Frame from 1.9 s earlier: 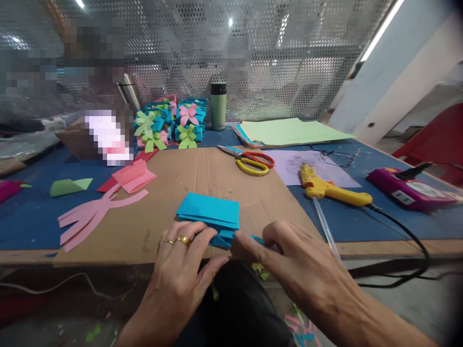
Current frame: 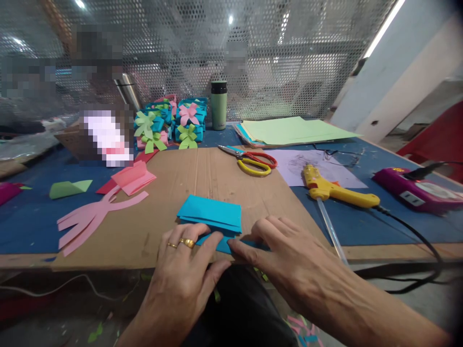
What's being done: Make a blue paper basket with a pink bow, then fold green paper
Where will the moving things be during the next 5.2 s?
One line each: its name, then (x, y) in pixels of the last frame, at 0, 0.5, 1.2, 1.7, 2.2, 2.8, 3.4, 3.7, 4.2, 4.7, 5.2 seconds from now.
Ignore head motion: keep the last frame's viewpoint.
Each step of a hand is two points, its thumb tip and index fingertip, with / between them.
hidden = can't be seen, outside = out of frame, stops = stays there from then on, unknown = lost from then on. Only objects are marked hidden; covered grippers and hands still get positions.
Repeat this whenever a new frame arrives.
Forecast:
blue paper strip: (250, 245) (250, 245) (257, 248) (259, 250) (264, 252) (261, 248) (261, 247) (261, 245) (263, 247) (255, 249) (267, 255)
left hand: (218, 253)/(223, 236) (218, 254)/(225, 241) (219, 255)/(224, 241) (219, 255)/(230, 241) (216, 256)/(236, 240) (229, 259)/(234, 236) (228, 259)/(233, 237) (230, 258)/(236, 235) (226, 257)/(232, 234) (216, 260)/(224, 240) (221, 257)/(225, 243)
right hand: (255, 256)/(233, 253) (257, 256)/(228, 250) (261, 255)/(243, 261) (259, 258)/(243, 261) (259, 264)/(246, 263) (258, 263)/(239, 250) (260, 261)/(238, 248) (262, 256)/(238, 247) (263, 261)/(238, 248) (269, 262)/(252, 257) (283, 269)/(262, 262)

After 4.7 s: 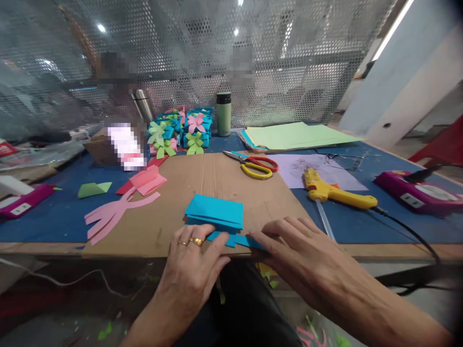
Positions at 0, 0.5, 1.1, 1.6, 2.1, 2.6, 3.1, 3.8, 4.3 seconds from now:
folded blue paper basket: (215, 217) (218, 222) (223, 261) (260, 329) (256, 319) (248, 318) (247, 318) (245, 314) (247, 313)
blue paper strip: (255, 244) (264, 247) (277, 147) (306, 173) (330, 197) outside outside outside outside
left hand: (220, 253)/(227, 235) (224, 248)/(228, 237) (219, 248)/(214, 266) (266, 266)/(259, 274) (259, 257)/(242, 278) (251, 255)/(244, 275) (247, 251)/(239, 275) (249, 256)/(247, 274) (252, 272)/(248, 266)
right hand: (268, 254)/(253, 251) (277, 257)/(261, 254) (329, 243)/(308, 225) (263, 251)/(283, 268) (262, 247)/(264, 258) (260, 271)/(242, 254) (262, 281)/(241, 253) (265, 285)/(242, 255) (265, 286)/(241, 251)

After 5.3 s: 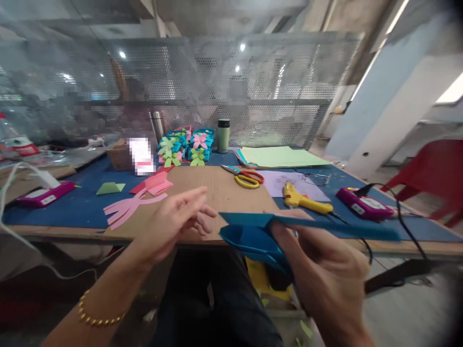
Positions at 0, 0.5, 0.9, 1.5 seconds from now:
folded blue paper basket: (259, 248) (235, 259) (231, 254) (228, 252)
blue paper strip: (311, 226) (263, 218) (256, 214) (260, 214)
left hand: (214, 200)/(218, 196) (240, 234)/(244, 232) (235, 232)/(243, 211) (232, 223)/(230, 231)
right hand: (269, 228)/(262, 227) (242, 229)/(242, 238) (237, 225)/(237, 231) (237, 221)/(237, 231)

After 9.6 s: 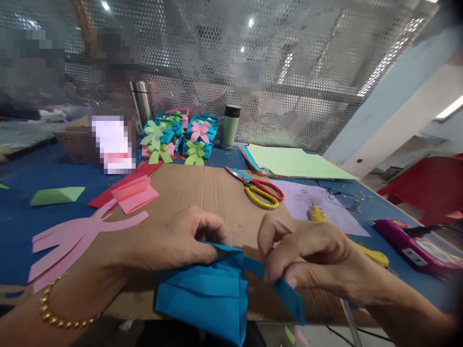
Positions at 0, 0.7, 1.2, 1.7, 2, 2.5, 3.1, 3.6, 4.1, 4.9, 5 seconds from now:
folded blue paper basket: (205, 294) (200, 298) (197, 300) (196, 300) (195, 301) (195, 301) (194, 305) (192, 306) (193, 303) stops
blue paper strip: (266, 274) (233, 257) (229, 257) (227, 257) (227, 258) (226, 259) (224, 260) (221, 261) stops
left hand: (219, 260)/(225, 259) (214, 260)/(219, 260) (209, 263)/(217, 266) (209, 262)/(215, 264) (208, 263)/(216, 264) (208, 263)/(214, 265) (216, 269)/(216, 268) (208, 273)/(213, 268) (209, 267)/(216, 266) (209, 270)/(213, 264) (209, 269)/(214, 263)
right hand: (284, 287)/(268, 285) (239, 263)/(249, 270) (238, 261)/(249, 271) (237, 261)/(243, 269) (239, 265)/(236, 266) (241, 264)/(236, 267) (240, 267)/(234, 273) (235, 271)/(236, 277) (236, 270)/(236, 276) (234, 266)/(231, 276) (234, 265)/(232, 273)

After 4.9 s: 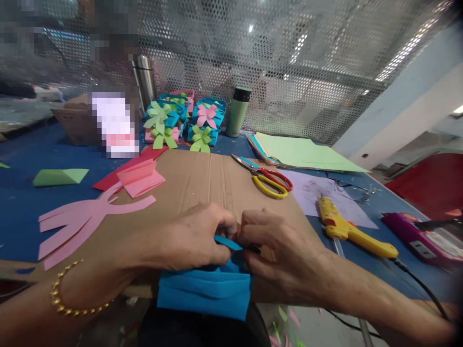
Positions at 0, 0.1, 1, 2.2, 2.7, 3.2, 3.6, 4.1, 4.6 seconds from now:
folded blue paper basket: (205, 284) (205, 283) (255, 210) (239, 232) (232, 226) (243, 224) (247, 229) stops
blue paper strip: (232, 244) (232, 244) (277, 197) (268, 197) (261, 192) (262, 200) (258, 202) (260, 211) (259, 206)
left hand: (221, 255)/(225, 250) (221, 254)/(226, 248) (256, 198)/(258, 206) (255, 205)/(250, 204) (248, 197)/(250, 193) (240, 205)/(256, 202) (240, 208)/(249, 209) (237, 209)/(246, 211) (243, 208)/(247, 210)
right hand: (246, 253)/(243, 262) (245, 251)/(244, 259) (285, 177)/(272, 202) (271, 185)/(264, 205) (267, 196)/(252, 189) (278, 209)/(267, 192) (275, 204)/(269, 206) (267, 215)/(264, 216) (265, 214)/(268, 214)

